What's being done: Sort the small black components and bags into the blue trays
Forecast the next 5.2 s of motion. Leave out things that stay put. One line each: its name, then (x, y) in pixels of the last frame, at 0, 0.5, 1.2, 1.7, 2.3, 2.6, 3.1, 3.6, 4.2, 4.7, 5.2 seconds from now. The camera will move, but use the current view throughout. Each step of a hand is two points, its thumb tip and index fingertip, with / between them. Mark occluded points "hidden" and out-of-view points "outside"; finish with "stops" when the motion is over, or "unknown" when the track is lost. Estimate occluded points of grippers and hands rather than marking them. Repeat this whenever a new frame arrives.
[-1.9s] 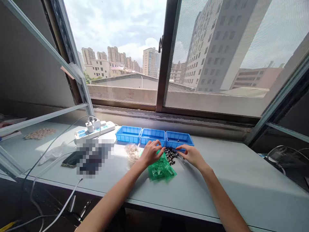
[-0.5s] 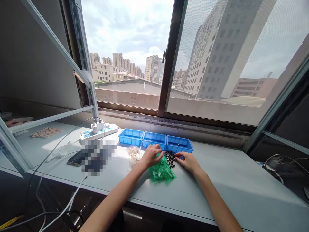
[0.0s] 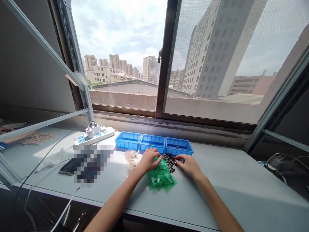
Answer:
small black component: (175, 159) (168, 158) (166, 156) (183, 148) (180, 147) hidden hidden hidden hidden hidden hidden
small black component: hidden hidden hidden hidden hidden hidden (175, 160) (171, 156) (168, 155) stops
left hand: (162, 156)/(159, 161) (167, 160)/(165, 157) (166, 157)/(163, 155) (164, 156)/(163, 157) (167, 156)/(163, 160) (167, 157)/(165, 159) (168, 159)/(165, 162) (169, 162)/(167, 159) (166, 156)/(168, 154) (168, 159)/(166, 156) (166, 156)/(167, 154)
right hand: (175, 160)/(174, 160) (168, 158)/(168, 158) (168, 156)/(166, 156) (181, 147)/(181, 148) (181, 148)/(180, 146) (176, 159)/(175, 159) (176, 162)/(174, 162) (171, 156)/(170, 156) (168, 157)/(167, 155) stops

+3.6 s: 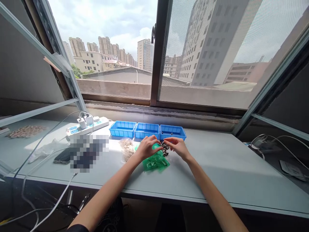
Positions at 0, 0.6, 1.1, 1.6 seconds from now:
left hand: (161, 147)/(159, 145) (158, 142)/(160, 140) (160, 145)/(158, 143) (159, 142)/(159, 140)

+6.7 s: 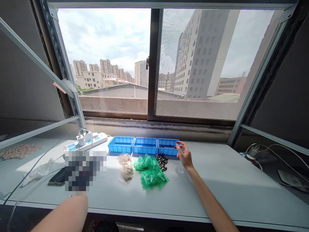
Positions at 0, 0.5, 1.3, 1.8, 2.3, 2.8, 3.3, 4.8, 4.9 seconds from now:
small black component: hidden hidden hidden (167, 153) (165, 152) (170, 147) (176, 147) hidden hidden
right hand: (176, 144)/(175, 143) (176, 144)/(175, 143) (169, 161)/(166, 160) (167, 153)/(167, 147) (164, 153)/(164, 148) (170, 146)/(168, 148) (175, 146)/(175, 146) (173, 150)/(171, 148) (172, 151)/(170, 148)

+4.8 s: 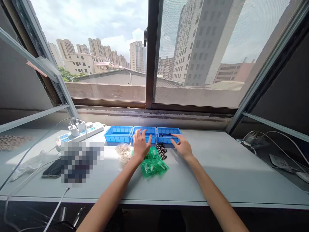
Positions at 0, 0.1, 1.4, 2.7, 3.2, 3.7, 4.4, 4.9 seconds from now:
left hand: (149, 136)/(146, 132) (146, 135)/(140, 130) (160, 146)/(159, 144) (160, 152)/(158, 157) (162, 153)/(158, 158) (165, 154)/(160, 157) (168, 155)/(161, 156) (162, 149)/(158, 153)
right hand: (171, 139)/(170, 137) (170, 140)/(169, 137) (163, 150)/(163, 147) (163, 152)/(162, 155) (163, 150)/(163, 153) (126, 136)/(118, 144) (97, 149)/(96, 158) (153, 129)/(152, 135)

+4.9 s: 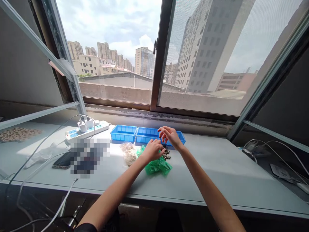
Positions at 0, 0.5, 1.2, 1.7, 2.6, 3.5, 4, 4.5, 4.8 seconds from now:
small black component: hidden hidden hidden hidden (166, 141) (166, 140) (166, 140) (179, 135) (178, 135)
left hand: (165, 149)/(161, 153) (164, 154)/(160, 154) (165, 155)/(162, 156) (164, 154)/(162, 155) (167, 140)/(166, 143) (166, 139)/(166, 140) (166, 139)/(165, 141) (159, 135)/(160, 136) (162, 138)/(161, 139)
right hand: (158, 129)/(157, 134) (167, 156)/(168, 154) (169, 154)/(169, 153) (170, 156)/(167, 156) (165, 142)/(165, 141) (166, 141)/(165, 140) (166, 140)/(165, 139) (179, 134)/(177, 134) (178, 136)/(176, 135)

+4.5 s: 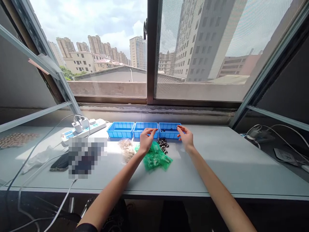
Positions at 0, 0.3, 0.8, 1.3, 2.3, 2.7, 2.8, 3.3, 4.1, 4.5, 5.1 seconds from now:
left hand: (156, 129)/(158, 131) (160, 132)/(158, 133) (158, 130)/(159, 132) (161, 131)/(159, 134) (155, 131)/(160, 136) (156, 131)/(161, 137) (157, 130)/(161, 137) (157, 131)/(161, 138) (159, 131)/(162, 137) (166, 137)/(166, 136) (164, 140)/(164, 140)
right hand: (177, 126)/(176, 127) (176, 129)/(175, 128) (176, 130)/(175, 127) (166, 136)/(166, 135) (164, 145)/(162, 146) (165, 153)/(162, 145) (165, 155)/(162, 143) (167, 150)/(165, 144) (166, 142)/(165, 139) (164, 135)/(162, 132) (163, 139)/(161, 137)

